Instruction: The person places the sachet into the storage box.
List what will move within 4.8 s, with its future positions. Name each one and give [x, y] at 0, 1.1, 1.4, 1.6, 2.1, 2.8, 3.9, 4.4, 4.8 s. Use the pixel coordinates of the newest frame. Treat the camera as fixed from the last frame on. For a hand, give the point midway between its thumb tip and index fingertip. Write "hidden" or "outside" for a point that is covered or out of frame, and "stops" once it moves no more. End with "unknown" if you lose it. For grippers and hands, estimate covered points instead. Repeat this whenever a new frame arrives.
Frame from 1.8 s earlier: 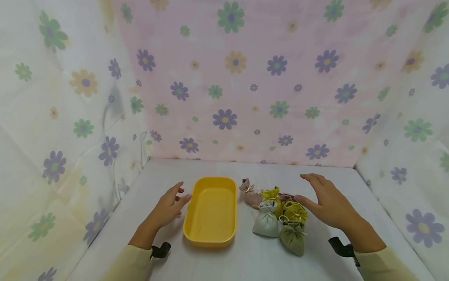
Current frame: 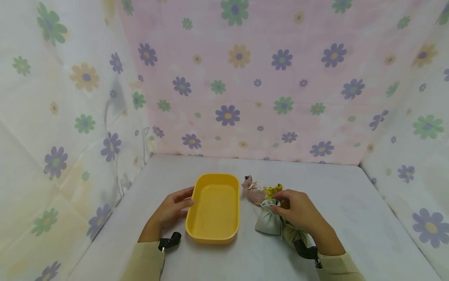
pale mint-white drawstring sachet: [269, 220] [266, 217] [264, 215] [263, 212] [260, 208] [254, 196] [232, 185] [221, 184] [216, 186]
right hand: [266, 203] [266, 206] [263, 203] [262, 201] [260, 195] [253, 185] [228, 171] [216, 171] [211, 173]

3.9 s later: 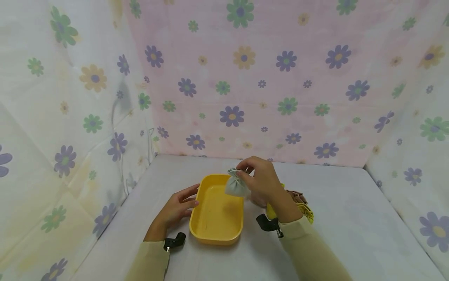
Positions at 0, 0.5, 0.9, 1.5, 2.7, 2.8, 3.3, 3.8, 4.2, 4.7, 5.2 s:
pale mint-white drawstring sachet: [236, 185] [225, 184] [220, 186] [218, 189] stops
right hand: [233, 171] [220, 171] [216, 173] [212, 177] [210, 178] [211, 178] [219, 180] [233, 183] [242, 191] [258, 199] [273, 207]

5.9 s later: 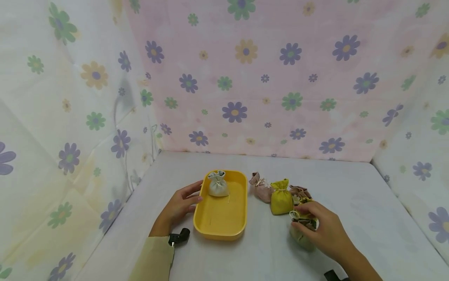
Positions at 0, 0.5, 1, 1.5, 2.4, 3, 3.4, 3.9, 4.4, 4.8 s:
olive green drawstring sachet: [303, 234] [302, 233] [302, 235] [299, 233] [282, 221] [277, 208] [271, 202] [264, 193] [257, 188] [248, 184]
right hand: [289, 217] [289, 220] [293, 223] [291, 219] [279, 209] [271, 197] [266, 189] [259, 180] [249, 173] [243, 171]

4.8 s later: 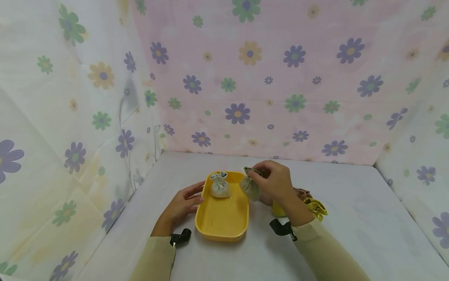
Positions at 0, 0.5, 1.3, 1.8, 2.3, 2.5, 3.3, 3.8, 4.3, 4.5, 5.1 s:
olive green drawstring sachet: [251, 186] [246, 184] [238, 183] [238, 187] stops
right hand: [245, 172] [240, 170] [233, 170] [232, 174] [232, 177] [232, 177] [242, 174] [253, 175] [267, 175] [273, 174] [277, 178]

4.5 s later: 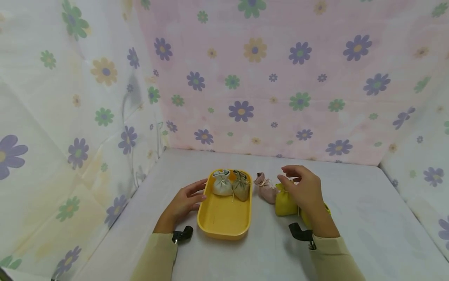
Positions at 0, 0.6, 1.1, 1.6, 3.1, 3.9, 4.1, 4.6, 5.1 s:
right hand: [276, 172] [280, 177] [280, 180] [279, 182] [279, 183] [281, 183] [281, 182] [282, 181] [279, 179]

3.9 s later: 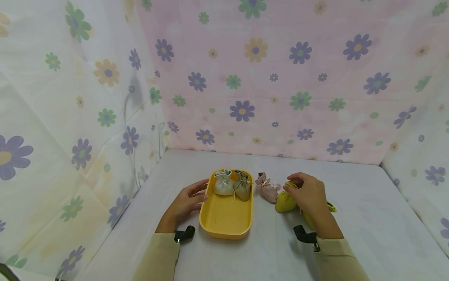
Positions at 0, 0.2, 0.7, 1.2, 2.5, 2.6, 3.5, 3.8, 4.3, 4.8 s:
yellow drawstring sachet: [286, 200] [286, 199] [286, 197] [283, 195] [265, 188] [264, 188] [244, 191] [239, 193] [230, 195] [224, 199]
right hand: [282, 182] [282, 181] [283, 180] [280, 178] [261, 171] [259, 171] [237, 173] [231, 175] [222, 178] [216, 180]

